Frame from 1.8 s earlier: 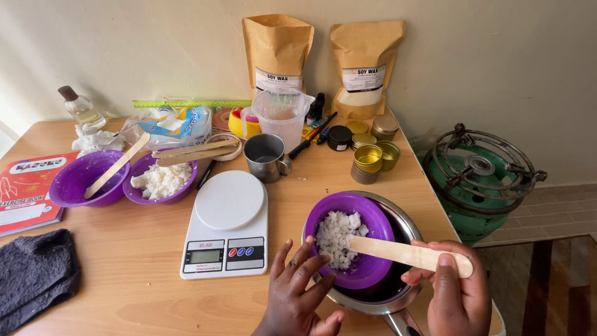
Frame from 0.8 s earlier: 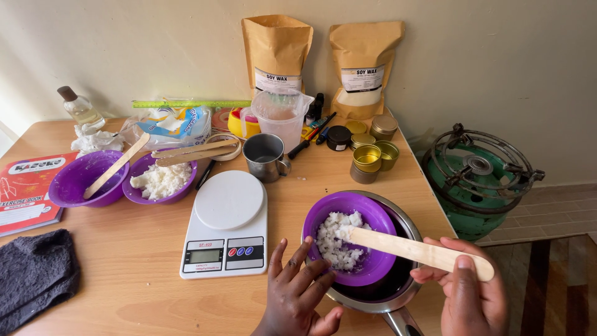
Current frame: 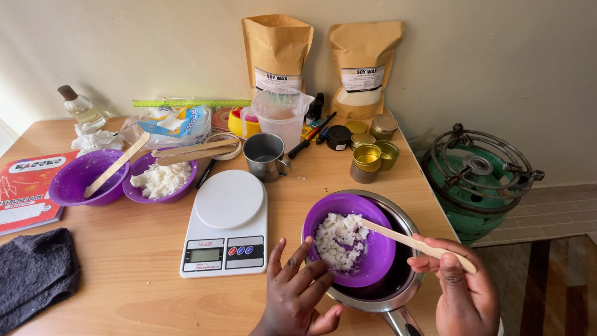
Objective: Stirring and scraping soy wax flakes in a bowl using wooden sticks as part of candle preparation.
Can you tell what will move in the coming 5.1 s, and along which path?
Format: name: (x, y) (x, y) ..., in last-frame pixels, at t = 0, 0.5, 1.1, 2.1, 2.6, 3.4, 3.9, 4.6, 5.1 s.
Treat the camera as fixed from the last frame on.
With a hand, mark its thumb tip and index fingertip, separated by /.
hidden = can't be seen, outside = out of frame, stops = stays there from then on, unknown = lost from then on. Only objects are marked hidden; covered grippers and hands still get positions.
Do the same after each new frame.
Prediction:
wooden stirring stick: (418, 245) (411, 254) (410, 255) (395, 268) (398, 278) (426, 282) (401, 291) (415, 288) (406, 291)
purple plastic bowl with wax flakes: (349, 240) (349, 243) (350, 247) (351, 249) (356, 255) (358, 256) (358, 257) (373, 254) (360, 256)
left hand: (341, 307)/(333, 279) (342, 318)/(335, 278) (340, 317)/(331, 282) (340, 315)/(334, 282) (339, 315)/(332, 282) (338, 314)/(334, 282) (339, 314)/(335, 282) (288, 289)/(282, 261) (353, 314)/(351, 288)
right hand: (450, 259)/(431, 243) (438, 271)/(421, 255) (436, 273)/(418, 256) (418, 289)/(408, 276) (423, 298)/(419, 277) (462, 298)/(459, 269) (430, 299)/(427, 274) (441, 302)/(443, 267) (433, 305)/(434, 268)

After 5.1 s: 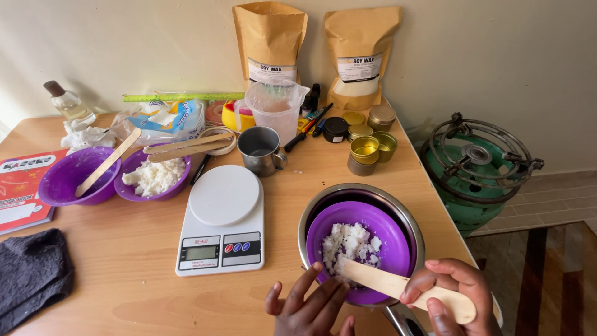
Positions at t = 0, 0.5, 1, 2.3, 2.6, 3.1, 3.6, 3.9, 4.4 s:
wooden stirring stick: (406, 288) (414, 282) (409, 294) (418, 279) (438, 269) (431, 255) (417, 264) (427, 270) (446, 272)
purple plastic bowl with wax flakes: (358, 253) (358, 252) (358, 251) (363, 253) (364, 254) (363, 254) (364, 255) (371, 256) (374, 250)
left hand: (352, 313)/(349, 286) (362, 320)/(348, 281) (362, 322)/(350, 280) (364, 326)/(349, 288) (364, 326)/(350, 289) (365, 329)/(351, 289) (368, 330)/(353, 288) (378, 331)/(359, 291) (376, 321)/(351, 281)
right hand: (434, 303)/(435, 265) (452, 289)/(426, 273) (441, 308)/(421, 296) (452, 285)/(434, 281) (484, 282)/(469, 264) (464, 271)/(469, 259) (439, 277)/(443, 271) (449, 289)/(449, 281) (468, 287)/(474, 280)

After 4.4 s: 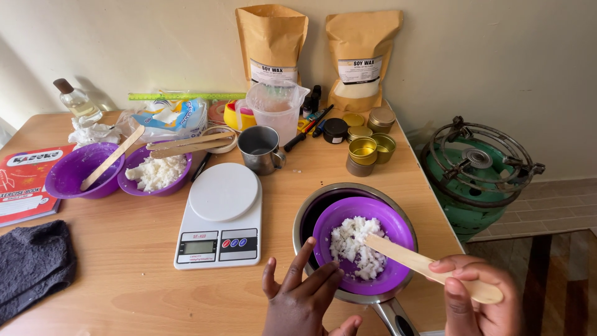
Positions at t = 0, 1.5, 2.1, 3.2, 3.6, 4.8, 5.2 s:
wooden stirring stick: (432, 268) (407, 256) (420, 274) (401, 266) (407, 265) (407, 277) (406, 279)
purple plastic bowl with wax flakes: (364, 245) (356, 224) (363, 240) (352, 233) (360, 232) (360, 245) (354, 246)
left hand: (362, 314)/(341, 275) (302, 297)/(300, 269) (299, 293)/(300, 269) (299, 293)/(301, 270) (299, 292)/(301, 269) (201, 267)/(197, 263) (183, 272)/(194, 258)
right hand: (453, 283)/(459, 276) (425, 264)/(429, 262) (439, 280)/(442, 281) (416, 273)/(421, 275) (421, 271)/(427, 274) (426, 284)/(430, 287) (426, 287)/(429, 289)

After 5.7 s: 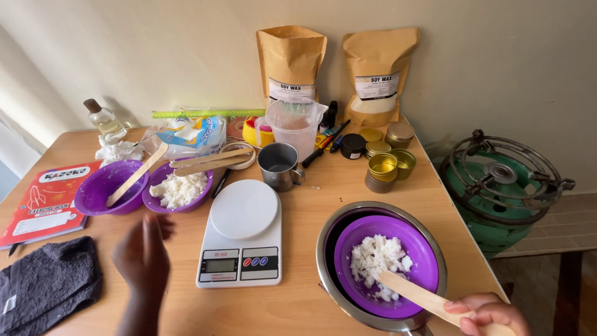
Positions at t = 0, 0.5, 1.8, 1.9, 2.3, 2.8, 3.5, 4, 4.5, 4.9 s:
wooden stirring stick: (446, 309) (420, 300) (440, 302) (438, 300) (432, 290) (431, 288) (429, 285) (433, 284) (457, 281) (459, 285)
wooden stirring stick: (138, 175) (143, 164) (352, 255) (348, 256) (322, 259) (334, 255) (332, 258) (330, 270) stops
purple plastic bowl with wax flakes: (386, 267) (378, 264) (395, 266) (393, 262) (375, 246) (373, 242) (377, 239) (378, 247) (377, 254) (383, 251)
left hand: (146, 216)/(170, 224) (161, 156)/(152, 153) (353, 250)/(353, 243) (347, 252)/(349, 245) (336, 258)/(339, 255) (330, 260)/(340, 263) (308, 269)/(321, 258) (305, 281)/(327, 292) (304, 284)/(325, 293) (305, 288)/(325, 293)
right hand: (463, 317)/(470, 319) (467, 333)/(466, 320) (462, 316)/(465, 321) (461, 314)/(466, 318) (450, 305)/(458, 305) (449, 301)/(458, 301) (447, 299)/(455, 301) (450, 297)/(458, 296) (479, 295)/(485, 292) (476, 302)/(481, 296)

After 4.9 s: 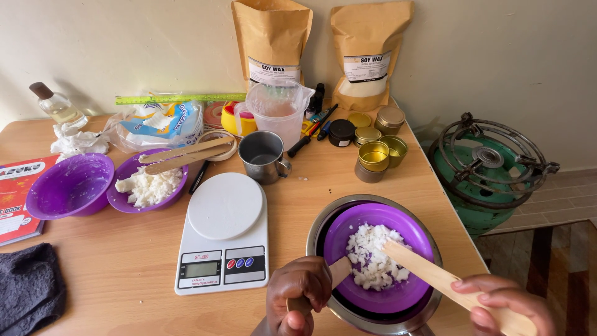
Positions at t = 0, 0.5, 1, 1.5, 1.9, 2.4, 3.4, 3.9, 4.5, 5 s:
wooden stirring stick: (458, 287) (460, 302) (442, 299) (456, 295) (461, 294) (431, 280) (439, 281) (434, 276) (424, 260) (420, 265)
purple plastic bowl with wax flakes: (379, 258) (381, 258) (370, 258) (363, 247) stops
left hand: (293, 317)/(316, 310) (295, 321)/(319, 309) (291, 325)/(316, 310) (295, 328)/(316, 311) (298, 331)/(315, 311) (293, 328)/(311, 309) (289, 318)/(308, 307) (289, 318)/(308, 307) (288, 320)/(309, 308) (302, 328)/(312, 309)
right hand: (476, 306)/(482, 300) (485, 314)/(489, 311) (463, 306)/(466, 303) (478, 311)/(484, 301) (478, 307)/(484, 296) (449, 294)/(453, 287) (453, 292)/(460, 288) (452, 289)/(458, 281) (446, 282)/(449, 273) (440, 277)/(443, 275)

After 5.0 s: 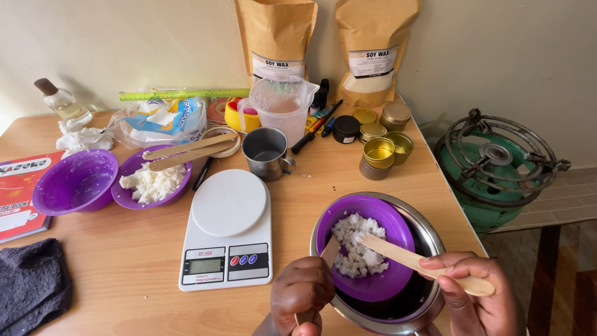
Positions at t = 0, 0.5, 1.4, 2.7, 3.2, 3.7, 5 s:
wooden stirring stick: (426, 265) (439, 274) (439, 274) (449, 278) (444, 280) (448, 281) (458, 301)
wooden stirring stick: (318, 276) (317, 274) (316, 278) (319, 279) (298, 272) (277, 270) (287, 271)
purple plastic bowl with wax flakes: (366, 247) (366, 253) (362, 253) (366, 249) (365, 258) (367, 272) (367, 272)
left hand: (306, 329)/(316, 309) (302, 329)/(315, 308) (306, 333)/(319, 310) (310, 335)/(321, 309) (257, 296)/(274, 297) (215, 284)/(241, 287) (220, 261)/(246, 275)
right hand: (448, 278)/(451, 276) (469, 288)/(471, 275) (475, 279)/(458, 256) (494, 292)/(478, 268) (484, 291)/(464, 269) (501, 299)/(490, 274) (498, 325)/(483, 284)

